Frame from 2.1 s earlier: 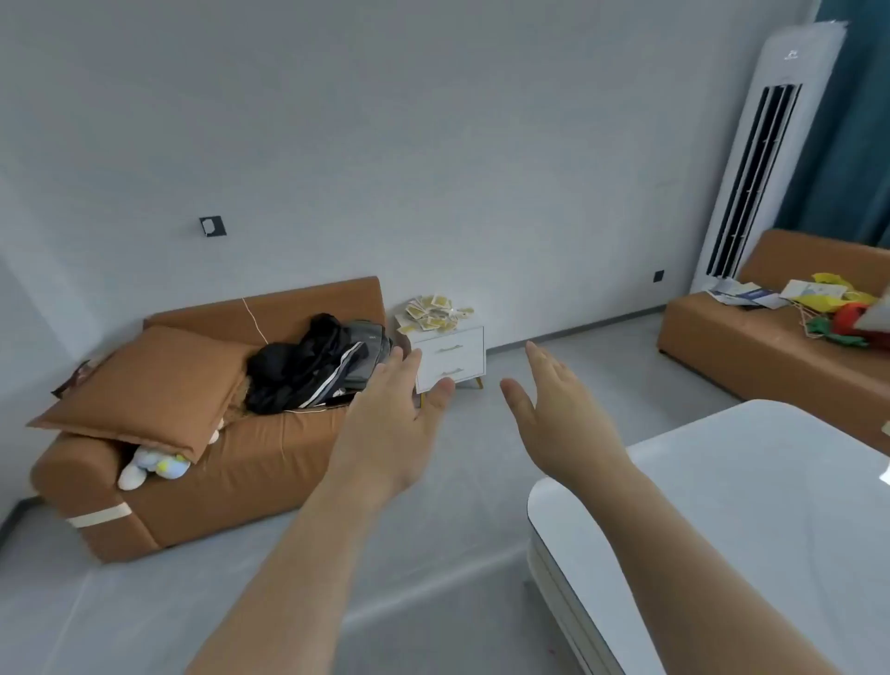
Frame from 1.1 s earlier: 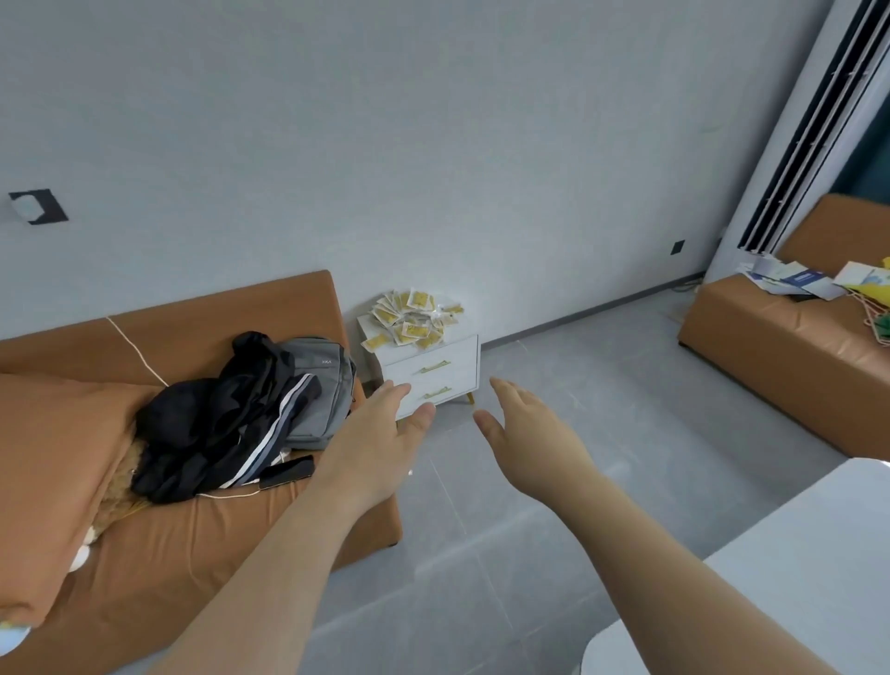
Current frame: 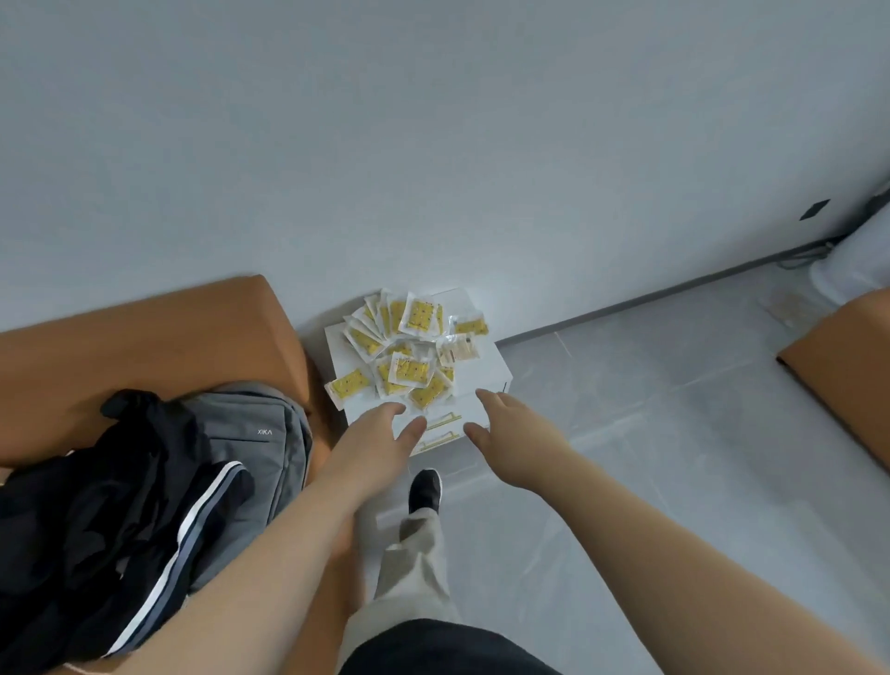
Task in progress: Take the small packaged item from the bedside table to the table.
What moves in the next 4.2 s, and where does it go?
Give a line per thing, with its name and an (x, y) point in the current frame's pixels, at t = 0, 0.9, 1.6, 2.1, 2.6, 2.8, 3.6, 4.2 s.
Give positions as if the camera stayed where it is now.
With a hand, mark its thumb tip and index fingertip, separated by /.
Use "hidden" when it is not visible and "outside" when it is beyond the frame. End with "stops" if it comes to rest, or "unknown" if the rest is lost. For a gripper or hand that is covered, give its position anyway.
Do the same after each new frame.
bunch of yellow sachets: (389, 376) (389, 376) (398, 372) (399, 375) (393, 377) (391, 379) (383, 382) (369, 364)
bunch of yellow sachets, one label side up: (458, 347) (458, 347) (449, 350) (451, 356) (450, 360) (448, 360) (439, 375) (450, 336)
left hand: (423, 415)/(404, 400) (403, 360)/(359, 367) (401, 366)/(357, 365) (401, 365)/(365, 378) (398, 362)/(376, 380) (394, 366)/(375, 380) (384, 367)/(373, 381) (369, 351)/(360, 370)
right hand: (469, 419)/(480, 388) (450, 347)/(465, 325) (444, 348)/(470, 326) (440, 356)/(476, 343) (447, 357)/(471, 357) (447, 355)/(464, 362) (434, 377)/(444, 375) (444, 339)/(455, 340)

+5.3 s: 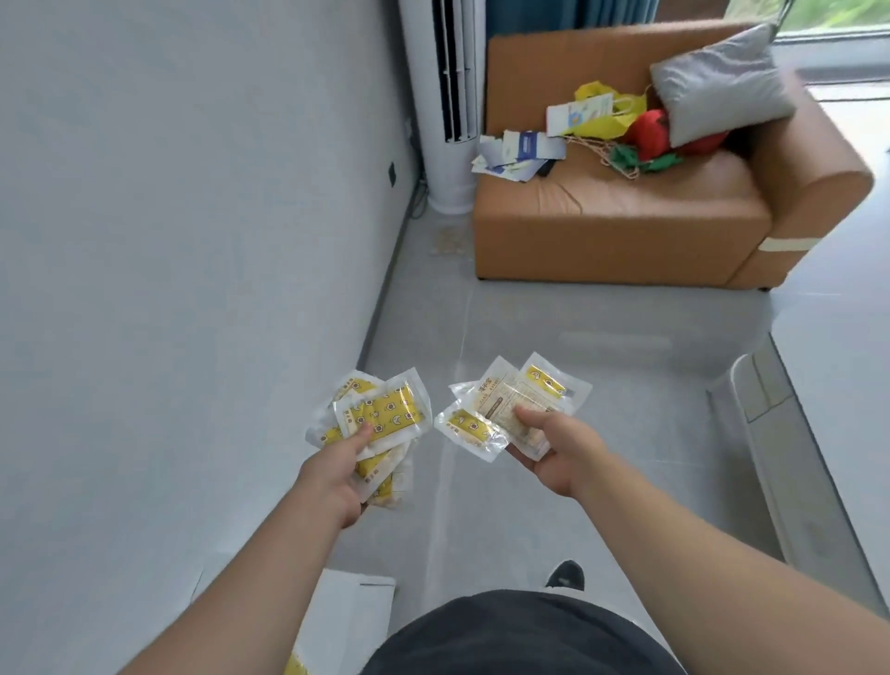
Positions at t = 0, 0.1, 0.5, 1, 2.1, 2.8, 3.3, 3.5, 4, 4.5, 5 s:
bunch of yellow sachets: (370, 426) (452, 376) (699, 252) (874, 170) outside outside outside outside outside outside hidden
bunch of yellow sachets, one label side up: (509, 406) (570, 383) (764, 327) outside outside outside outside outside outside outside outside
left hand: (379, 426)/(377, 429) (447, 378)/(441, 384) (659, 277)/(649, 285) (835, 209)/(817, 220) outside outside outside outside outside outside outside
right hand: (509, 421)/(512, 413) (575, 394)/(576, 385) (774, 329)/(771, 323) outside outside outside outside outside outside outside outside

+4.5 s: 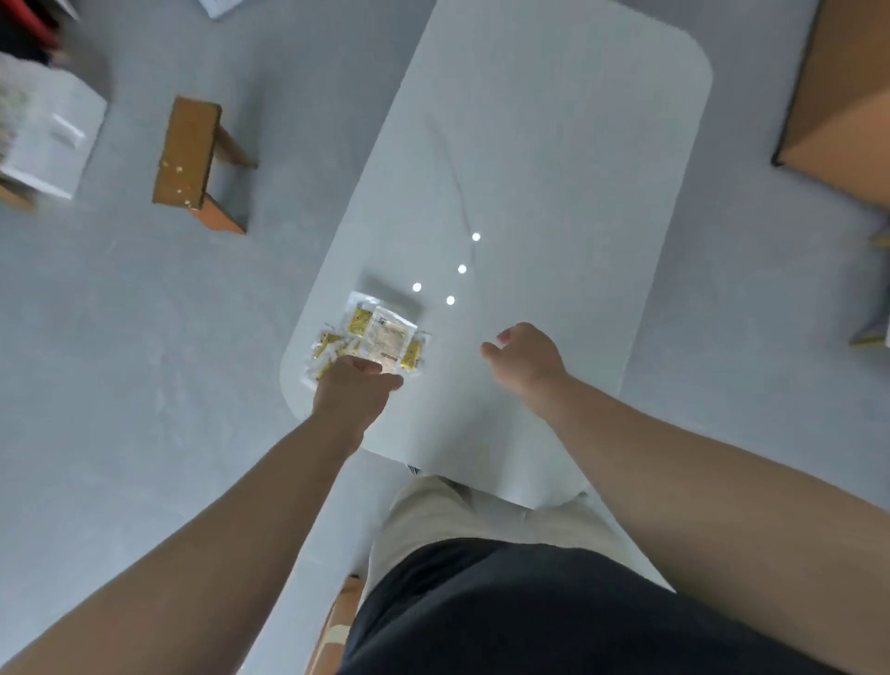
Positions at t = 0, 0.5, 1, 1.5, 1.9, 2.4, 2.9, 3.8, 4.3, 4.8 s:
left hand: (399, 374)/(380, 368) (693, 386)/(684, 380) outside outside outside outside outside outside outside outside
right hand: (490, 342)/(502, 339) (770, 431)/(780, 451) outside outside outside outside outside outside outside outside

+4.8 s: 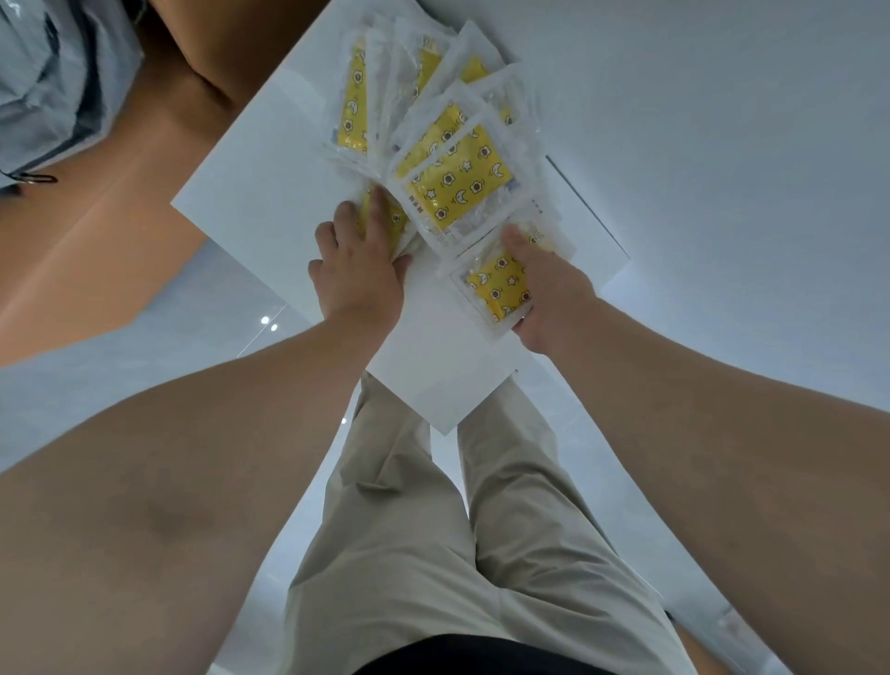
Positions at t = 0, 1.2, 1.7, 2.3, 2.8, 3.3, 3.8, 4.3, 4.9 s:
bunch of yellow sachets: (384, 237) (377, 252) (346, 262) (440, 278) outside outside outside outside outside
bunch of yellow sachets: (505, 276) (526, 273) (541, 299) (669, 486) outside outside outside outside outside
left hand: (407, 256)/(372, 189) (396, 264)/(359, 251) (374, 271)/(332, 259) (511, 371)/(477, 283) outside outside outside outside outside
right hand: (490, 223)/(514, 260) (515, 254)/(536, 263) (544, 288)/(567, 296) (701, 520)/(692, 481) outside outside outside outside outside

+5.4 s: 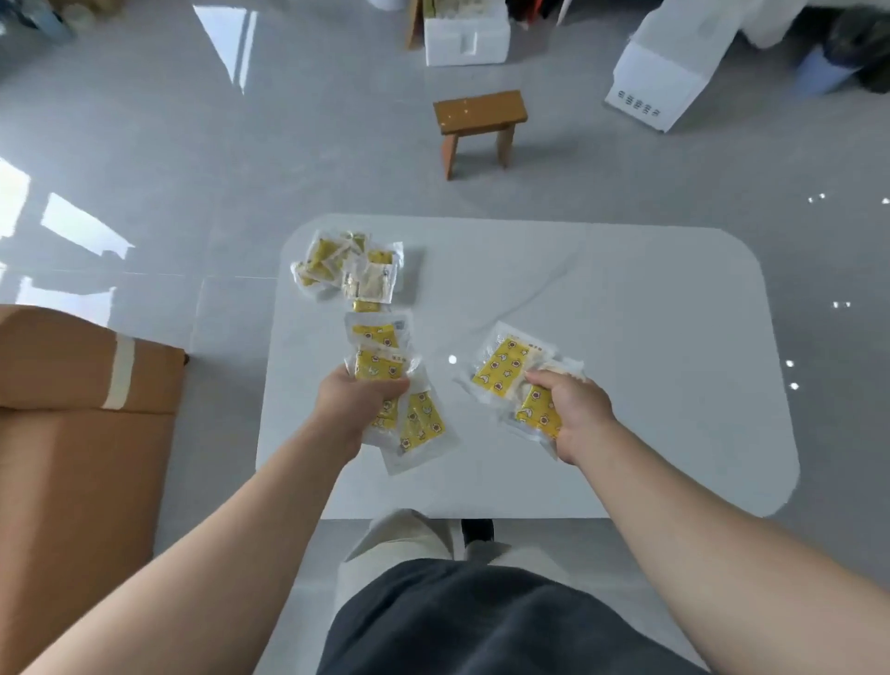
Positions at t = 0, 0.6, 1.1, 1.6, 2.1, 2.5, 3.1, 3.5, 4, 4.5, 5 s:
bunch of yellow sachets: (394, 387) (428, 314) (422, 306) (410, 320) (413, 329) (413, 329) (413, 329) (413, 329) (413, 329) hidden hidden
bunch of yellow sachets: (520, 384) (499, 320) (478, 298) (433, 287) (433, 287) (439, 291) (439, 291) (439, 291) (439, 291) hidden hidden
left hand: (411, 383)/(392, 370) (439, 301)/(421, 301) (435, 297)/(404, 307) (402, 315)/(384, 309) (394, 311)/(385, 303) (394, 303)/(389, 297) (421, 308)/(415, 301) (441, 435)/(428, 432) outside outside outside
right hand: (519, 373)/(532, 369) (497, 306)/(508, 308) (475, 284)/(487, 288) (428, 278)/(445, 277) (433, 279)/(472, 281) (456, 278)/(498, 296) (539, 282)/(526, 317) (548, 331)/(533, 358) outside outside outside

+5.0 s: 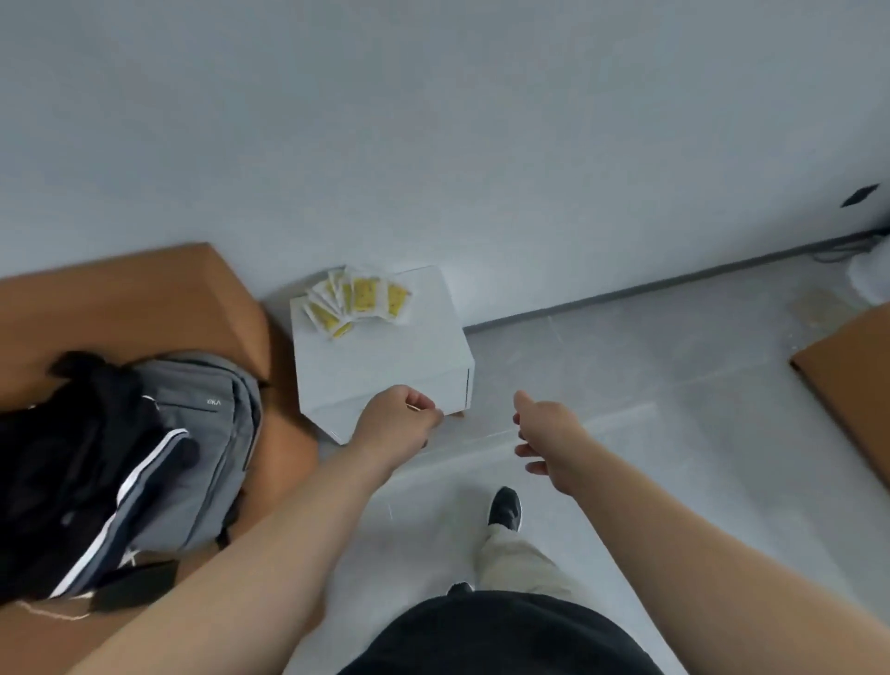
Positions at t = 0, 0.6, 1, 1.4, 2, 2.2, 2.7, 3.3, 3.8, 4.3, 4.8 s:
bunch of yellow sachets: (327, 312) (327, 312) (327, 312) (324, 301) (323, 311) (324, 312) (325, 325) (317, 319) (320, 303) (380, 229) (585, 245)
bunch of yellow sachets: (377, 296) (377, 296) (377, 296) (376, 293) (382, 299) (389, 300) (398, 301) (408, 290) (412, 282) (470, 253) (648, 330)
left hand: (437, 409)/(432, 410) (354, 300)/(350, 303) (350, 296)/(344, 301) (334, 291)/(304, 310) (330, 296)/(317, 306) (332, 299)/(321, 309) (326, 314)/(317, 322) (315, 305)/(307, 314) (307, 293)/(298, 301) (372, 218)/(377, 216) (572, 226)/(585, 226)
right hand: (523, 396)/(514, 421) (435, 289)/(436, 306) (407, 291)/(414, 305) (368, 282)/(405, 305) (371, 294)/(385, 298) (374, 294)/(389, 299) (387, 299)/(392, 301) (399, 287)/(403, 287) (401, 277)/(407, 280) (457, 247)/(461, 250) (628, 325)/(640, 322)

